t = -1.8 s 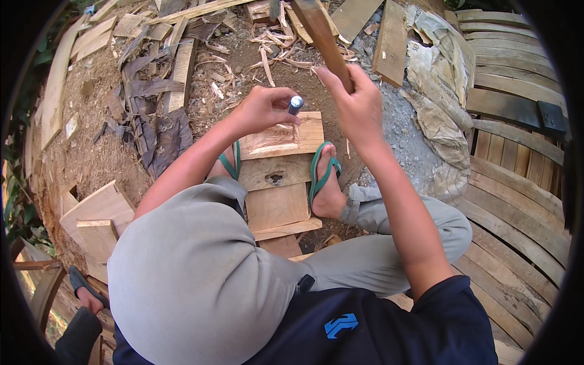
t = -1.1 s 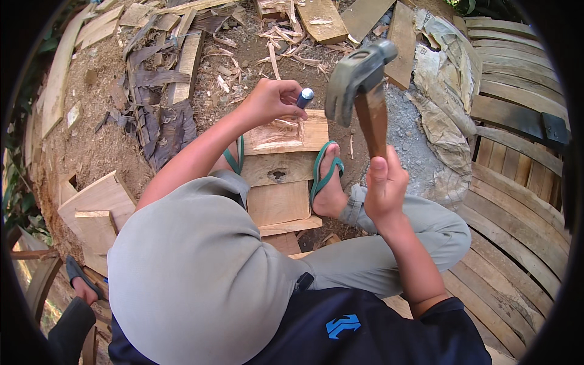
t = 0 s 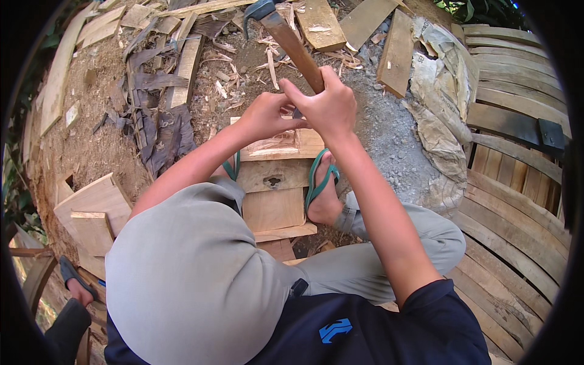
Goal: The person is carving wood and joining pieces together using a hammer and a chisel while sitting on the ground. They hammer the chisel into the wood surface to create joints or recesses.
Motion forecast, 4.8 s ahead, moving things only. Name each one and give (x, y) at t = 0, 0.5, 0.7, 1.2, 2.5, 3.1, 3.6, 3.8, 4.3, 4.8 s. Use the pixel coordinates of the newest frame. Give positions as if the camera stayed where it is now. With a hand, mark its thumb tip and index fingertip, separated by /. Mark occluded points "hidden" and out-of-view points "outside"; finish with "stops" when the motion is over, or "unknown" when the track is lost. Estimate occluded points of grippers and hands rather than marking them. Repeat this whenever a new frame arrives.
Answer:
claw hammer with wooden handle: (292, 47) (274, 31) (279, 45) (300, 75) (318, 62) (384, 111) (330, 134) (372, 140) (337, 110) (280, 37)
blue-handled chisel: (297, 113) (289, 104) (293, 107) (297, 118) (301, 116) (299, 117) (297, 119) (301, 115) (302, 116) (292, 101)
left hand: (304, 121)/(300, 105) (296, 94)/(293, 86) (299, 113)/(294, 103) (293, 125)/(303, 111) (292, 121)/(294, 116) (300, 129)/(307, 115) (303, 128)/(304, 122) (304, 129)/(311, 110) (306, 129)/(311, 112) (300, 104)/(298, 99)
right hand: (288, 84)/(315, 84) (284, 56)/(294, 52) (283, 82)/(299, 79) (289, 127)/(307, 123) (289, 111)/(297, 100) (394, 158)/(386, 165) (342, 169)/(346, 175) (358, 173)/(355, 185) (339, 154)/(342, 166) (293, 66)/(304, 66)

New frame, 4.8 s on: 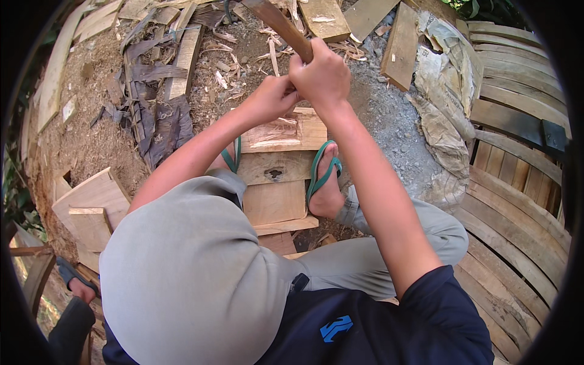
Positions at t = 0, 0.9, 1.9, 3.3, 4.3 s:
claw hammer with wooden handle: (283, 26) (291, 72) (342, 129) (339, 118) (350, 122)
blue-handled chisel: (295, 91) (301, 131) (311, 157) (311, 152) (301, 105)
left hand: (303, 95)/(301, 90) (296, 135)/(310, 124) (309, 168)/(325, 162) (306, 159)/(325, 151) (296, 107)/(306, 100)
right hand: (297, 55)/(308, 55) (299, 129)/(308, 119) (318, 172)/(330, 173) (316, 162)/(328, 158) (350, 158)/(356, 162)

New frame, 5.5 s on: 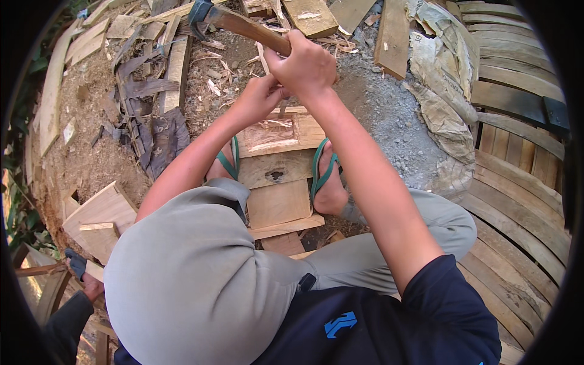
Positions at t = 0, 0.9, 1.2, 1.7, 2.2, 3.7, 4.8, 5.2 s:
claw hammer with wooden handle: (248, 29) (310, 126) (321, 149) (329, 119) (329, 101) (323, 107) (240, 17) (244, 65)
blue-handled chisel: (283, 99) (301, 157) (299, 162) (309, 154) (307, 144) (294, 104) (279, 79) (286, 106)
left hand: (289, 92)/(289, 86) (300, 174)/(311, 163) (298, 177)/(311, 173) (303, 161)/(319, 156) (303, 149)/(319, 141) (289, 110)/(295, 91) (282, 72)/(280, 66) (288, 110)/(287, 99)
right hand: (270, 52)/(290, 48) (307, 171)/(316, 161) (306, 185)/(316, 185) (316, 163)/(326, 160) (322, 143)/(332, 149) (332, 140)/(343, 149) (256, 33)/(272, 28) (269, 86)/(294, 79)

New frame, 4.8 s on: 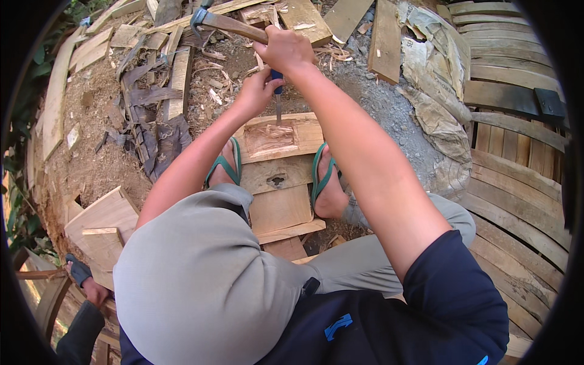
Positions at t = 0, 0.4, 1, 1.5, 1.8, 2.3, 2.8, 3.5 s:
claw hammer with wooden handle: (239, 28) (244, 74) (394, 114) (378, 121) (365, 122) (323, 122) (345, 120) (351, 122)
blue-handled chisel: (277, 88) (284, 113) (277, 99) (283, 111) (279, 114) (290, 119) (297, 113) (302, 111)
left hand: (280, 81)/(278, 76) (286, 118)/(286, 107) (284, 106)/(278, 89) (290, 118)/(282, 101) (290, 122)/(284, 100) (299, 126)/(292, 112) (307, 126)/(306, 109) (307, 122)/(305, 110)
right hand: (254, 44)/(269, 39) (268, 94)/(291, 87) (392, 150)/(395, 164) (375, 153)/(377, 165) (368, 158)/(372, 172) (354, 154)/(366, 162) (363, 154)/(370, 167) (373, 157)/(377, 169)

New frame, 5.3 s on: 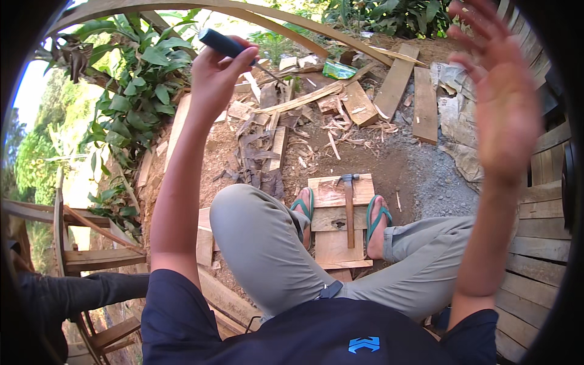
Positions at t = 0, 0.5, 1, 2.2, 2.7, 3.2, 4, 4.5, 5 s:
blue-handled chisel: (239, 53) (324, 90) (257, 69) (315, 86) (321, 78) (317, 68) (318, 68) (321, 70) (319, 73)
left hand: (253, 51)/(250, 45) (343, 99)/(338, 88) (273, 66)/(266, 65) (328, 108)/(321, 98) (324, 102)/(323, 98) (309, 91)/(308, 86) (305, 96)/(302, 87) (309, 98)/(306, 89) (316, 98)/(309, 82)

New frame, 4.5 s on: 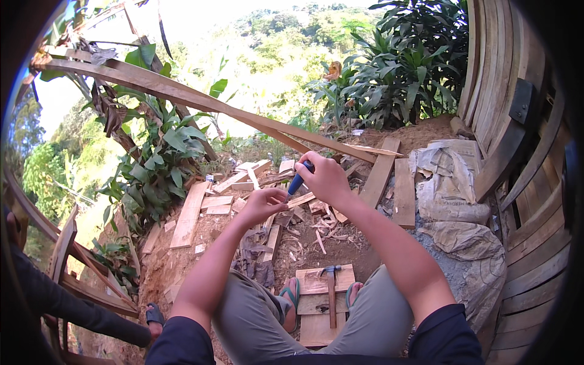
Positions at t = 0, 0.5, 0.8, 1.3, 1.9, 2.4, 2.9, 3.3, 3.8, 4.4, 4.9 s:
claw hammer with wooden handle: (331, 295) (331, 295) (331, 295) (331, 295) (333, 291) (371, 225) (370, 233) (364, 230) (345, 245) (329, 237) (330, 243)
blue-handled chisel: (295, 185) (293, 187) (289, 194) (273, 190) (258, 199) (265, 196) (323, 251) (321, 256) (324, 261) (329, 258) (330, 258)
left hand: (287, 206)/(286, 199) (291, 206)/(288, 193) (298, 204)/(294, 190) (282, 192)/(279, 184) (268, 198)/(265, 186) (274, 197)/(271, 190) (327, 250)/(327, 246) (324, 258)/(324, 252) (325, 266)/(328, 259) (329, 261)/(333, 255) (330, 260)/(333, 254)
right hand: (298, 165)/(303, 166) (295, 170)/(301, 170) (283, 188)/(291, 182) (313, 213)/(313, 206) (333, 298)/(345, 285) (367, 224)/(371, 224) (368, 242)/(372, 243) (362, 246)/(367, 246) (353, 263)/(358, 251) (338, 258)/(343, 243) (345, 261)/(347, 242)

